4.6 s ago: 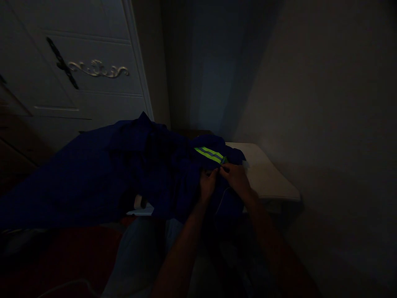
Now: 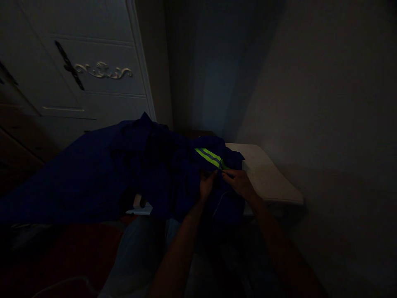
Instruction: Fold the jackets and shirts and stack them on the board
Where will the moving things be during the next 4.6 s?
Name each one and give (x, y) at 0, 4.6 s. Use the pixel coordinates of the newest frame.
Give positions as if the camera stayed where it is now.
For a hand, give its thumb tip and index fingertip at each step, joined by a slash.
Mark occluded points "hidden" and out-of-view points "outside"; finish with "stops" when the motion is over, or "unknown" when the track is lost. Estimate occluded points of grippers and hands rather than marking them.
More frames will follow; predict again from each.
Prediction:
blue jacket with reflective sleeve bands: (184, 175) (202, 187)
left hand: (217, 170)/(212, 173) (156, 216)/(160, 210)
right hand: (222, 174)/(218, 172) (176, 131)/(177, 129)

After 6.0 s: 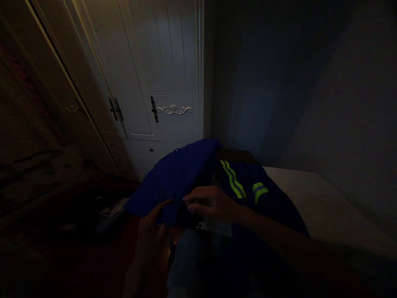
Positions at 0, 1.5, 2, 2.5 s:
blue jacket with neon stripes and white chest logo: (177, 180) (330, 44) (238, 209) hidden
left hand: (170, 214)/(171, 201) (326, 139)/(244, 118) (207, 206)/(204, 191) (203, 202)/(191, 185)

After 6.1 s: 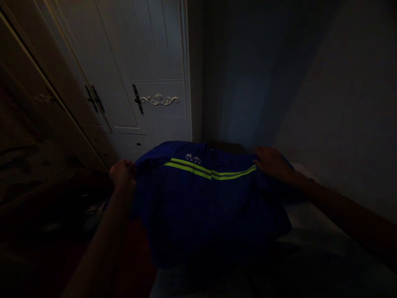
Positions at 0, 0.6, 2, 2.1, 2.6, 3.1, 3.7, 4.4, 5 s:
left hand: (132, 163)/(133, 160) (204, 177)/(207, 173) (215, 174)/(215, 176) (215, 175)/(216, 177) (214, 180)/(212, 171) (214, 179)/(215, 175) (214, 177)/(213, 174) (213, 177)/(214, 177) (216, 180)/(215, 175)
right hand: (253, 162)/(250, 156) (208, 172)/(214, 166) (218, 172)/(220, 173) (215, 173)/(218, 176) (214, 177)/(216, 179) (217, 177)/(216, 181) (217, 175)/(216, 176) stops

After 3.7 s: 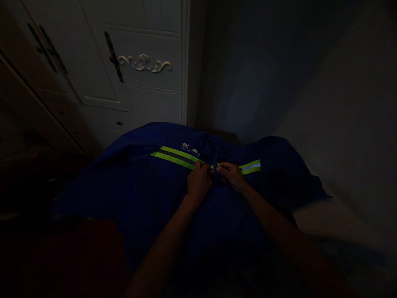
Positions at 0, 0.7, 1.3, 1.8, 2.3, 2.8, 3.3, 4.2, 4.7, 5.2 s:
left hand: (212, 171)/(210, 167) (211, 170)/(211, 171) (215, 174)/(213, 168) (206, 172)/(211, 172) (207, 169)/(213, 166) (201, 159)/(198, 154) (212, 198)/(207, 200) (212, 211)/(209, 188) (221, 199)/(220, 188) (217, 195)/(214, 196)
right hand: (216, 168)/(215, 169) (215, 171)/(213, 171) (215, 171)/(212, 170) (214, 170)/(212, 166) (217, 167)/(216, 167) (233, 164)/(239, 166) (214, 189)/(217, 191) (213, 194)/(220, 202) (223, 194)/(227, 196) (223, 195)/(224, 195)

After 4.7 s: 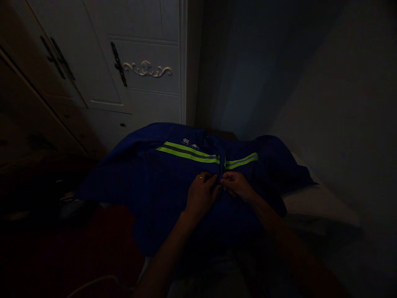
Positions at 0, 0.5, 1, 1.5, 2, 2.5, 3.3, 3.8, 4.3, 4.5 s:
left hand: (217, 185)/(217, 176) (214, 182)/(212, 184) (210, 181)/(210, 183) (207, 179)/(211, 183) (207, 179)/(210, 183) (206, 178)/(207, 184) (197, 168)/(197, 175) (194, 179)/(194, 177) (198, 219)/(197, 217) (199, 217)/(203, 217)
right hand: (220, 181)/(223, 183) (219, 182)/(221, 182) (216, 183)/(219, 187) (216, 181)/(215, 183) (214, 180)/(213, 183) (214, 179)/(209, 176) (220, 173)/(220, 171) (224, 186)/(226, 186) (206, 217)/(215, 225) (206, 215)/(214, 222)

